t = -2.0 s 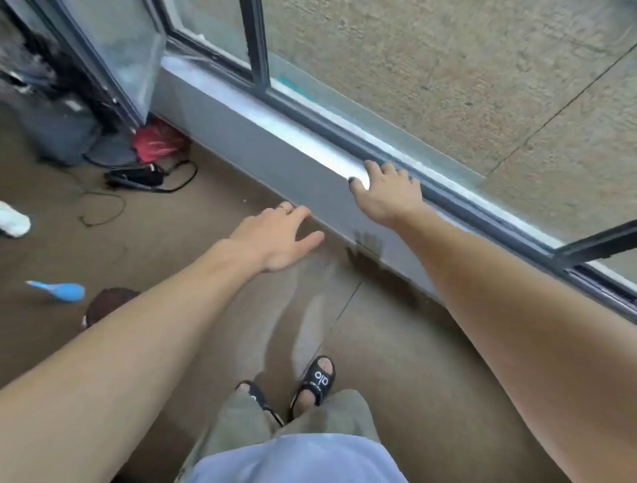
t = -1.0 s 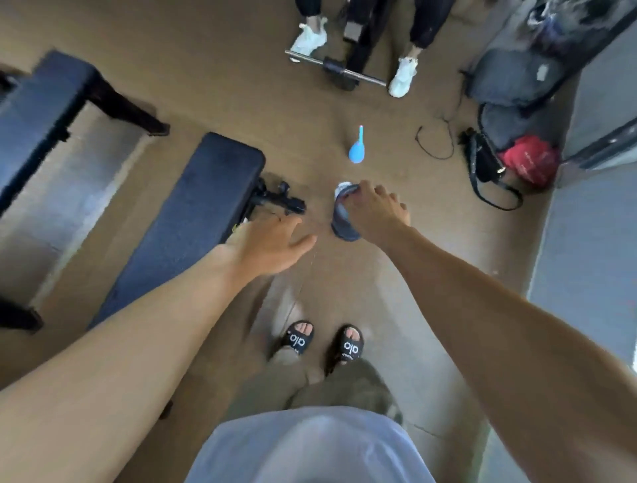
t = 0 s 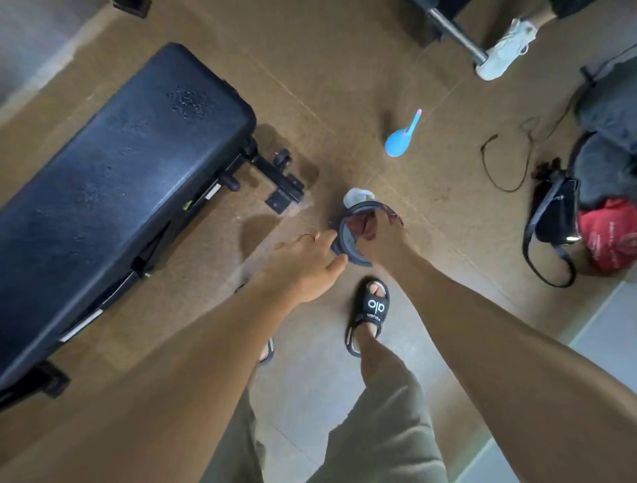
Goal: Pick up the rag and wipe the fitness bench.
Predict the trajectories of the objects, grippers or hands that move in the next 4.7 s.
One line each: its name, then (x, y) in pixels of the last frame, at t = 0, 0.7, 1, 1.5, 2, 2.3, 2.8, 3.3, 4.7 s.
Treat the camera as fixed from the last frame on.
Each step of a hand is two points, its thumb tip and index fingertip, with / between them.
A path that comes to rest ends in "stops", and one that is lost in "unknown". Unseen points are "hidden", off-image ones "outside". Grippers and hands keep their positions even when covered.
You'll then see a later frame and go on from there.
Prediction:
brown rag: (368, 225) (369, 227) (339, 235) (205, 142) (188, 120) (177, 112) (173, 120) (175, 118) (173, 65)
left hand: (342, 252)/(332, 230) (338, 234)/(330, 221) (306, 226)/(296, 214) (157, 168)/(149, 157) (172, 161)/(158, 146) stops
right hand: (354, 236)/(374, 221) (362, 240)/(368, 216) (334, 229)/(340, 220) (190, 136)/(197, 117) (176, 130)/(169, 111) (163, 120)/(152, 103) (166, 132)/(158, 118) (165, 128)/(155, 111) (166, 66)/(157, 52)

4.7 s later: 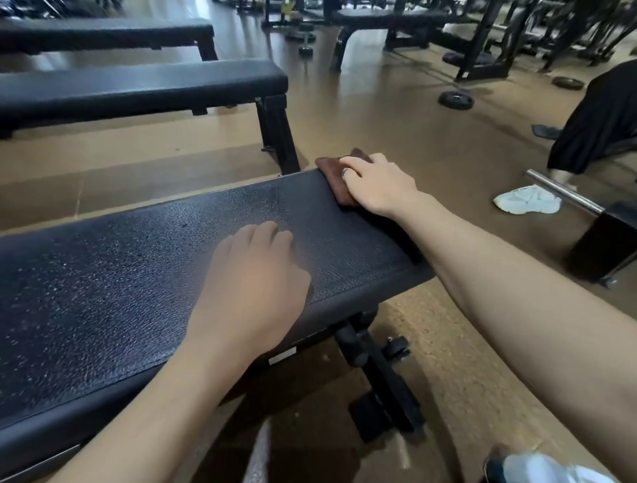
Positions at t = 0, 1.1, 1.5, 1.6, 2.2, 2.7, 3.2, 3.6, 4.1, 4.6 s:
brown rag: (348, 177) (368, 207) (316, 253) (360, 227) (317, 239) (230, 285) (229, 297) (361, 246) (193, 281) (323, 178)
left hand: (293, 266)/(285, 241) (276, 264)/(271, 248) (237, 280)/(228, 263) (191, 295)/(183, 277) (171, 308)/(173, 287) (169, 307)/(174, 286) (159, 299)/(163, 282) (143, 312)/(146, 286) (127, 310)/(136, 286) (123, 312)/(126, 287)
right hand: (350, 166)/(341, 158) (375, 200)/(368, 190) (317, 249)/(315, 233) (364, 222)/(361, 213) (324, 239)/(316, 225) (218, 294)/(220, 266) (193, 324)/(208, 288) (355, 242)/(351, 230) (168, 277)/(184, 270) (314, 167)/(315, 174)

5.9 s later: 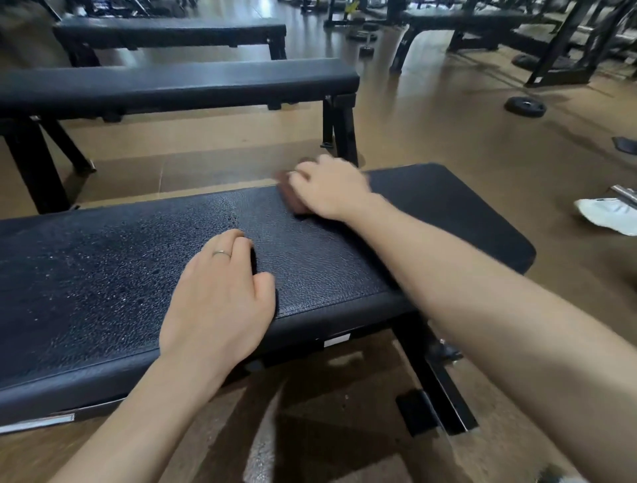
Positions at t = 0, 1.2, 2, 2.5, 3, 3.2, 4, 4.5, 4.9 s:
brown rag: (302, 186) (233, 270) (226, 257) (157, 284) (190, 277) (56, 305) (58, 278) (256, 196) (53, 223)
left hand: (254, 274)/(244, 260) (179, 281)/(175, 274) (156, 272)/(165, 272) (102, 286)/(126, 277) (11, 296)/(40, 274) outside/(23, 273) outside/(7, 265) outside/(6, 270) outside/(1, 270)
right hand: (298, 174)/(303, 176) (223, 273)/(228, 256) (207, 255)/(216, 231) (131, 290)/(152, 271) (161, 276)/(197, 265) (14, 317)/(63, 289) (20, 277)/(54, 251) (241, 181)/(258, 184) (28, 215)/(59, 206)

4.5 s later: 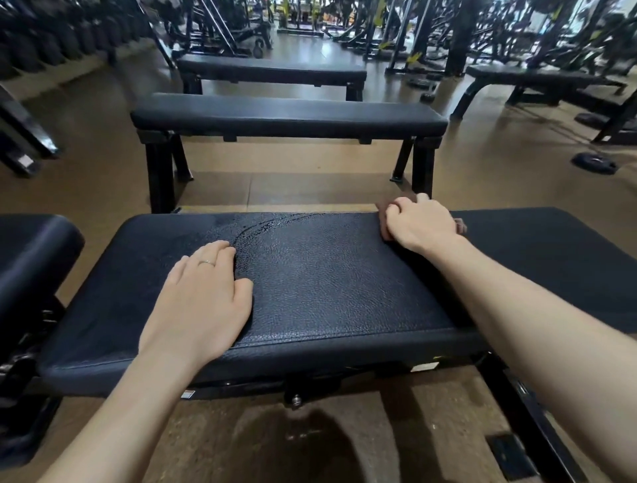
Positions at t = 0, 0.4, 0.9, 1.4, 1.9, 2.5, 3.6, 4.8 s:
brown rag: (403, 219) (249, 220) (371, 218) (351, 214) (224, 239) (192, 285) (229, 295) (163, 250)
left hand: (238, 277)/(233, 252) (231, 274)/(230, 252) (239, 276)/(231, 256) (234, 274)/(233, 253) (128, 283)/(114, 264) (116, 286)/(98, 257) (98, 300)/(92, 259) (105, 302)/(84, 258)
right hand: (398, 204)/(400, 208) (242, 211)/(250, 208) (361, 200)/(368, 206) (349, 198)/(353, 203) (207, 235)/(219, 224) (171, 285)/(192, 270) (220, 290)/(222, 268) (143, 247)/(169, 229)

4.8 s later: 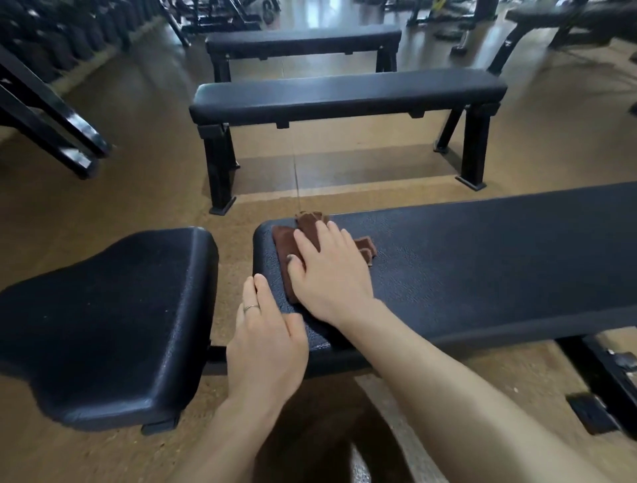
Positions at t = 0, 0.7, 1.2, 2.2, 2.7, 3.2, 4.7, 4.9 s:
brown rag: (307, 254) (298, 262) (414, 244) (319, 303) (439, 299) (277, 317) (291, 275) (328, 307)
left hand: (286, 305)/(255, 268) (282, 301)/(262, 268) (281, 308)/(262, 275) (265, 316)/(258, 277) (258, 327)/(257, 292) (247, 307)/(256, 287) (302, 366)/(249, 291) (301, 367)/(245, 293)
right hand: (297, 255)/(303, 234) (286, 274)/(285, 250) (415, 240)/(410, 226) (313, 307)/(319, 294) (440, 297)/(435, 288) (275, 316)/(279, 293) (283, 276)/(292, 263) (333, 308)/(331, 286)

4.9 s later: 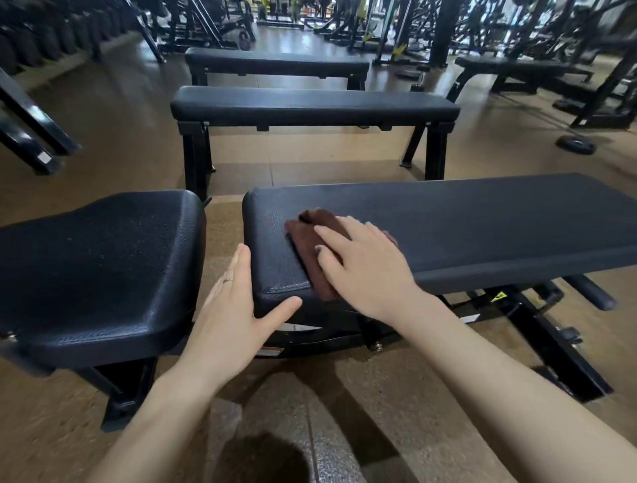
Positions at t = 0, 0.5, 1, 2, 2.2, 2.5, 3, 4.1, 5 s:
brown rag: (320, 249) (274, 269) (305, 245) (123, 261) (138, 239) (162, 219) (176, 211) (175, 219) (145, 204)
left hand: (297, 297)/(241, 235) (285, 309)/(261, 246) (287, 306)/(262, 259) (80, 287)/(55, 257) (77, 286)/(75, 263) (69, 287)/(75, 266) (71, 288)/(76, 265) (69, 288)/(72, 266) (9, 286)/outside
right hand: (327, 244)/(322, 234) (263, 268)/(272, 249) (282, 250)/(304, 253) (112, 259)/(127, 234) (135, 233)/(147, 221) (152, 214)/(164, 200) (171, 200)/(184, 188) (169, 209)/(180, 201) (134, 192)/(151, 186)

